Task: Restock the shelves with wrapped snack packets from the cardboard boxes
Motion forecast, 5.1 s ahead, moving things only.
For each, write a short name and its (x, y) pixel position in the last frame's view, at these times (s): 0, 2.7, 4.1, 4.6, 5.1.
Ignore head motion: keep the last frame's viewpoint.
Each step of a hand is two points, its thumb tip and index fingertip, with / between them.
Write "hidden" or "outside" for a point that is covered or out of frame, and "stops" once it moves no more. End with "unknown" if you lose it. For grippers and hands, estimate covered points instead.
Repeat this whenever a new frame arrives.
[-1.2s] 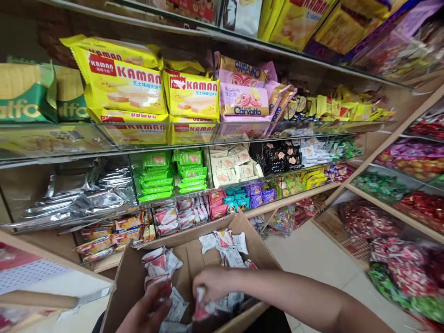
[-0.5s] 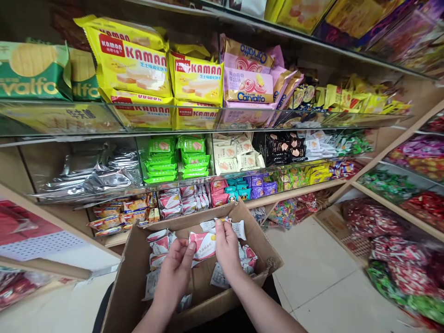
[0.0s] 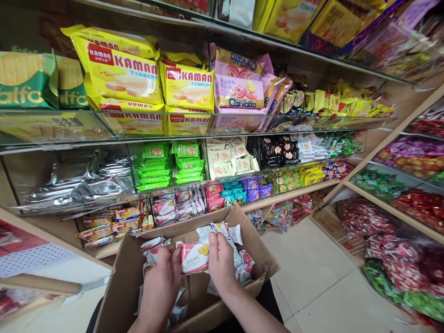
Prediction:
left hand: (180, 250)/(178, 253) (137, 274)/(137, 272) (149, 271)/(154, 262) (152, 271)/(157, 265) (151, 270)/(157, 266)
right hand: (213, 234)/(211, 247) (186, 188)/(188, 196) unknown

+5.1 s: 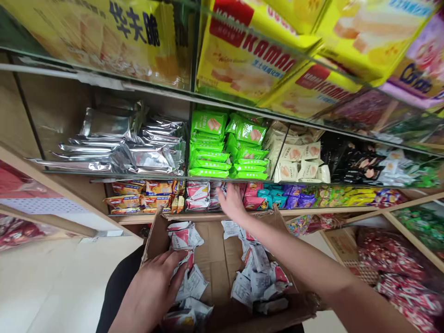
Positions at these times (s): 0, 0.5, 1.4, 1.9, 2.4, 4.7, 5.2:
white and pink snack packet: (182, 239) (182, 239) (246, 282) (268, 288) (261, 305) hidden hidden
left hand: (186, 265)/(189, 257) (183, 267)/(189, 262) (227, 257)/(225, 271) (243, 263)/(237, 287) (250, 277)/(230, 238) (172, 270)/(174, 258) (172, 268)/(175, 258)
right hand: (220, 191)/(219, 187) (191, 234)/(194, 233) (260, 247)/(255, 262) (288, 254)/(285, 273) (274, 330)/(274, 322) unknown

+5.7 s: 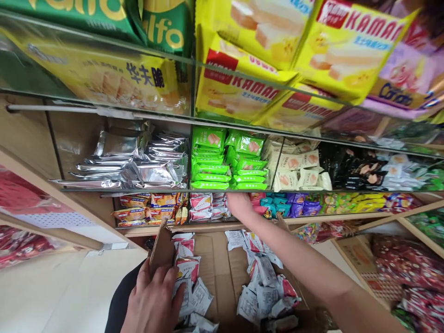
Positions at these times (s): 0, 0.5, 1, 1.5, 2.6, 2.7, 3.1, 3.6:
white and pink snack packet: hidden hidden hidden hidden (230, 300) (237, 290) (247, 295) (257, 308)
left hand: (178, 283)/(178, 271) (176, 283)/(176, 272) (177, 286)/(175, 278) (179, 284)/(177, 276) (225, 269)/(218, 262) (227, 261)/(217, 253) (229, 268)/(225, 291) (229, 268)/(231, 273)

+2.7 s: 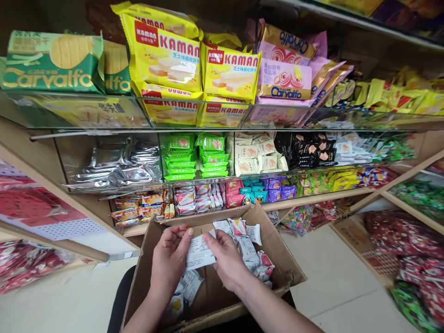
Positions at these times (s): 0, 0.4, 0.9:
white and pink snack packet: (200, 251) (207, 252) (211, 258)
left hand: (191, 230)/(188, 229) (192, 235)/(190, 252) (191, 234)/(198, 242)
right hand: (205, 235)/(206, 236) (223, 233)/(223, 244) (225, 246)/(228, 256)

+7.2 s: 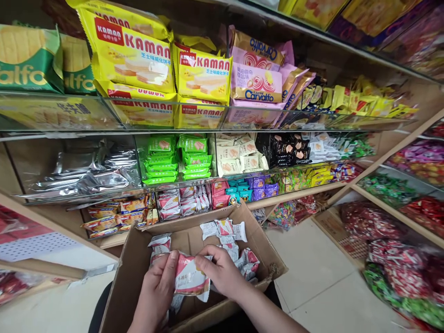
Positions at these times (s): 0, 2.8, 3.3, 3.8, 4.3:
white and pink snack packet: hidden hidden (211, 231) (196, 265) (194, 266)
left hand: (183, 254)/(179, 275) (166, 289)/(169, 288) (175, 264)/(174, 250) (187, 243)/(188, 254) (179, 244)/(178, 240)
right hand: (197, 259)/(195, 264) (214, 236)/(217, 233) (216, 231)/(214, 224) (209, 239)/(203, 251) (213, 240)/(210, 254)

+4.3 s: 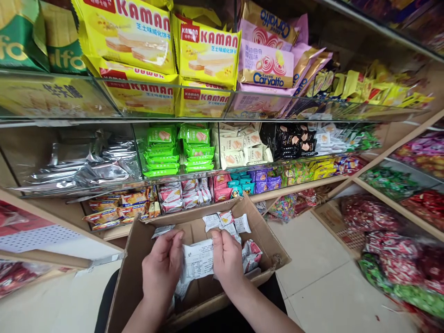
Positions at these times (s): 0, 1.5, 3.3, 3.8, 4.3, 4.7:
white and pink snack packet: (198, 259) (187, 261) hidden hidden hidden hidden
white and pink snack packet: hidden (232, 248) (232, 248) (232, 248) (229, 247) (220, 239)
left hand: (182, 238)/(181, 233) (196, 259)/(178, 239) (161, 288)/(167, 273) (163, 285)/(167, 274) (168, 286)/(170, 277) (185, 259)/(186, 242)
right hand: (217, 234)/(214, 247) (204, 257)/(204, 258) (201, 181)/(201, 182) (205, 227)/(203, 218) (239, 260)/(227, 257) (225, 244)/(221, 231)

